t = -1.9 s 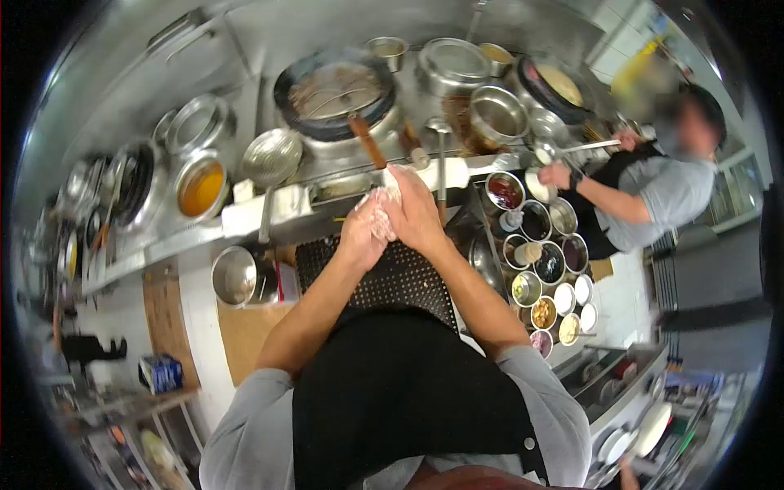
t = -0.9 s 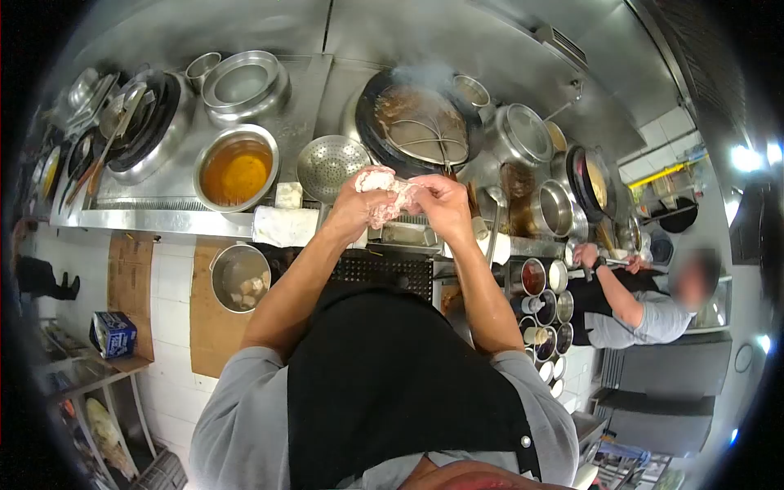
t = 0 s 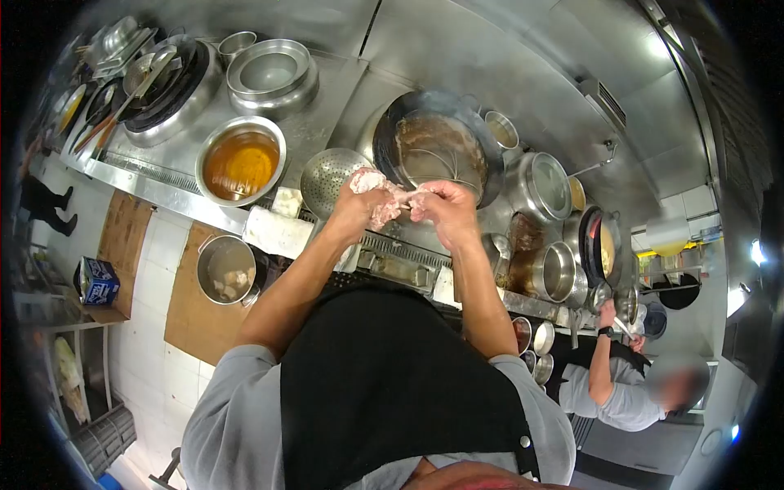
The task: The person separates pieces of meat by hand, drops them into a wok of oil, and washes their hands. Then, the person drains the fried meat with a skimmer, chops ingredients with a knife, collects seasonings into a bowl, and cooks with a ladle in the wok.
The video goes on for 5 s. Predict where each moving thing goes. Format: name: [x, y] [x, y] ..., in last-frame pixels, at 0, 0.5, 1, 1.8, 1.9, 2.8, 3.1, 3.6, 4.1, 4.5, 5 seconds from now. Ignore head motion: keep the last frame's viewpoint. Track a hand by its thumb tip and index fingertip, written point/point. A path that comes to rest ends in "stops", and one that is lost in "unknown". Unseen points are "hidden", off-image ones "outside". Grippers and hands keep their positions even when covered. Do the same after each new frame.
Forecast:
handful of raw coated meat: [381, 196] [375, 214] [375, 226] [379, 214] [384, 212] [385, 220] [353, 212] [380, 186] [377, 201] [397, 205] [368, 183]
raw meat piece: hidden hidden hidden hidden hidden [461, 190] [469, 144] hidden hidden hidden hidden
raw meat piece: hidden hidden hidden hidden hidden hidden hidden hidden [426, 201] [419, 197] [452, 140]
left hand: [388, 188]/[388, 179] [387, 205]/[385, 194] [386, 222]/[391, 208] [393, 212]/[395, 201] [396, 213]/[398, 198] [398, 207]/[396, 205] [360, 212]/[362, 197] [388, 183]/[387, 174] [393, 194]/[396, 187] [414, 208]/[410, 191] [380, 173]/[378, 169]
right hand: [420, 192]/[416, 183] [405, 215]/[403, 206] [466, 214]/[463, 203] [402, 215]/[398, 213] [406, 216]/[404, 215] [468, 174]/[464, 170] [471, 134]/[471, 131] [406, 188]/[401, 170] [432, 200]/[431, 185] [421, 194]/[420, 178] [450, 142]/[450, 130]

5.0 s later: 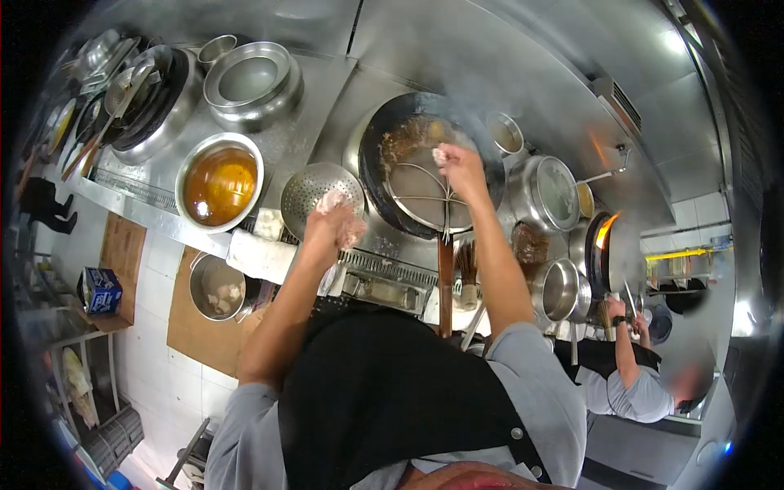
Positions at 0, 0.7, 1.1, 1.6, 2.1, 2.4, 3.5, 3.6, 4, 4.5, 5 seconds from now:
handful of raw coated meat: [338, 217] [309, 209] [333, 248] [335, 239] [340, 232] [339, 221] [349, 248] [351, 245] [354, 220] [334, 192] [311, 204]
raw meat piece: hidden hidden hidden hidden hidden hidden hidden hidden [385, 222] [410, 201] hidden
left hand: [350, 206]/[350, 200] [323, 186]/[325, 197] [322, 208]/[335, 214] [347, 228]/[352, 222] [349, 223]/[360, 221] [355, 218]/[361, 214] [362, 245]/[366, 231] [365, 244]/[367, 232] [371, 219]/[371, 209] [352, 191]/[350, 190] [322, 193]/[322, 187]
right hand: [437, 160]/[437, 145] [335, 245]/[335, 227] [359, 256]/[359, 241] [357, 259]/[363, 242] [387, 226]/[386, 218] [364, 243]/[367, 228] [388, 232]/[382, 223] [386, 235]/[382, 227] [383, 220]/[380, 208] [411, 191]/[407, 184] [447, 127]/[447, 126]

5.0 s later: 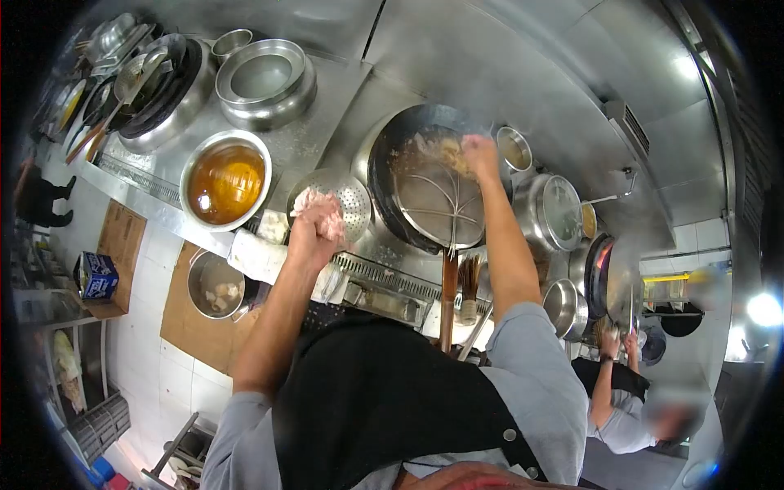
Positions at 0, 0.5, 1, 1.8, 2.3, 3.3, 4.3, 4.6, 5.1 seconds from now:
handful of raw coated meat: [318, 212] [321, 199] [337, 263] [344, 263] [362, 237] [357, 239] [359, 254] [380, 229] [322, 211]
raw meat piece: hidden hidden hidden hidden hidden hidden [392, 252] [408, 219] [447, 170]
left hand: [331, 201]/[331, 196] [327, 188]/[334, 179] [349, 251]/[372, 237] [357, 259]/[365, 250] [378, 244]/[381, 237] [362, 239]/[367, 237] [372, 239]/[373, 242] [386, 228]/[390, 220] [335, 195]/[336, 197]
right hand: [460, 142]/[460, 141] [372, 252]/[364, 243] [363, 271]/[358, 275] [382, 259]/[377, 245] [387, 241]/[383, 229] [389, 228]/[386, 207] [389, 255]/[387, 247] [405, 218]/[398, 221] [450, 168]/[445, 165]

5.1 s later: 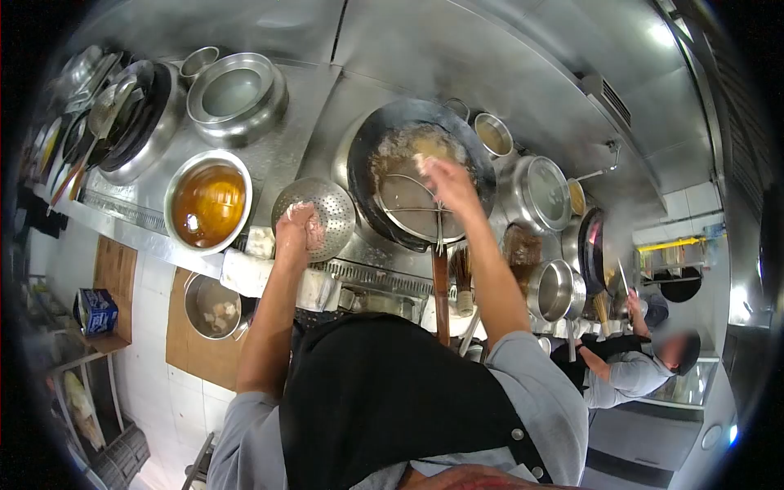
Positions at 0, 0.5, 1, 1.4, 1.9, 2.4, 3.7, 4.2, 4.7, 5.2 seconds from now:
handful of raw coated meat: [303, 223] [325, 247] [341, 279] [337, 283] [352, 261] [313, 239] [333, 266] [330, 281] [317, 238] [253, 274]
raw meat piece: [424, 165] [424, 147] hidden hidden hidden hidden hidden hidden hidden hidden
raw meat piece: hidden hidden hidden [388, 284] [382, 253] [421, 210] hidden hidden hidden hidden
raw meat piece: hidden hidden hidden hidden hidden hidden hidden [357, 275] [414, 163] hidden
left hand: [313, 205]/[315, 207] [317, 228]/[330, 217] [349, 276]/[346, 263] [345, 266]/[351, 255] [367, 262]/[367, 255] [320, 218]/[322, 216] [333, 257]/[333, 240] [336, 262]/[339, 249] [325, 225]/[321, 222] [242, 262]/[248, 257]
right hand: [426, 164]/[421, 161] [424, 147]/[423, 139] [361, 265]/[358, 251] [394, 272]/[391, 258] [376, 249]/[373, 242] [431, 201]/[422, 193] [352, 270]/[353, 257] [374, 267]/[362, 254] [411, 161]/[414, 158] [333, 282]/[336, 278]

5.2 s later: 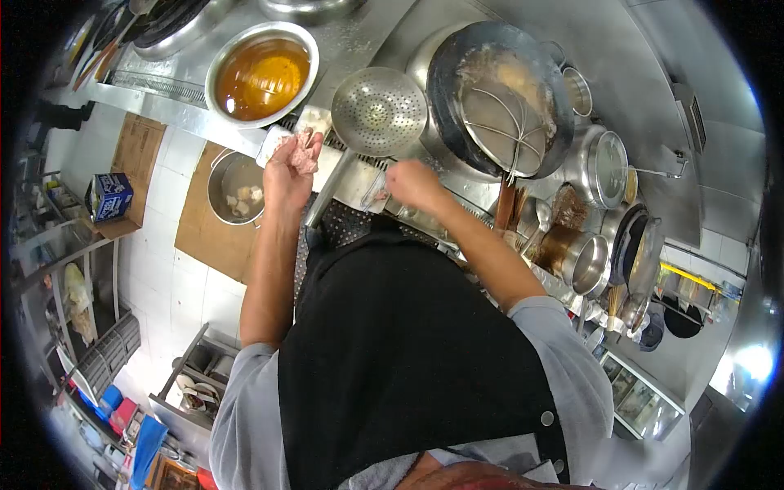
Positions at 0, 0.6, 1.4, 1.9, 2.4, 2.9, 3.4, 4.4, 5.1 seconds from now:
handful of raw coated meat: [303, 152] [315, 144] [416, 189] [396, 131] [351, 155] [415, 115] [417, 166] [404, 128] [379, 152]
raw meat piece: hidden [357, 172] [450, 200] [460, 189] [541, 97] hidden hidden hidden hidden
raw meat piece: hidden hidden hidden hidden hidden hidden hidden [479, 190] [515, 73]
left hand: [293, 136]/[301, 131] [310, 128]/[327, 118] [427, 195]/[435, 180] [405, 134]/[407, 136] [345, 138]/[347, 138] [417, 106]/[422, 97] [431, 154]/[429, 136] [418, 139]/[417, 116] [386, 152]/[391, 136]
right hand: [389, 179]/[394, 176] [360, 173]/[361, 163] [457, 194]/[455, 175] [469, 174]/[463, 169] [549, 91]/[549, 84] [437, 142]/[441, 123] [448, 186]/[455, 168] [479, 179]/[470, 182] [528, 66]/[525, 58]

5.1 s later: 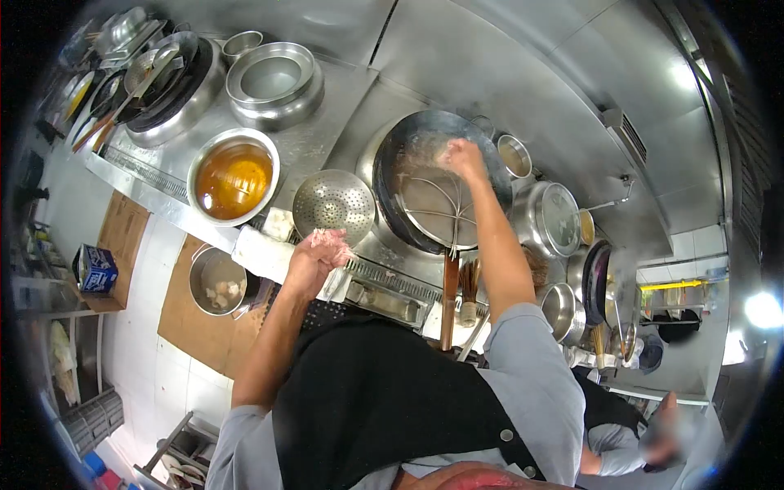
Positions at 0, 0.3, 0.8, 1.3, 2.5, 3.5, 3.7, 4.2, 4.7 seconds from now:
handful of raw coated meat: [328, 245] [331, 215] [344, 241] [369, 266] [359, 236] [346, 228] [354, 248] [375, 267] [381, 251]
left hand: [333, 245]/[337, 231] [329, 213]/[332, 197] [353, 239]/[357, 228] [371, 267]/[376, 257] [379, 239]/[381, 230] [351, 223]/[359, 201] [347, 225]/[360, 221] [364, 251]/[368, 245] [385, 253]/[393, 244]
right hand: [455, 146]/[452, 140] [389, 196]/[384, 185] [384, 257]/[383, 244] [397, 268]/[393, 250] [397, 233]/[393, 220] [360, 234]/[355, 222] [374, 247]/[368, 240] [394, 264]/[390, 258] [397, 250]/[396, 236]

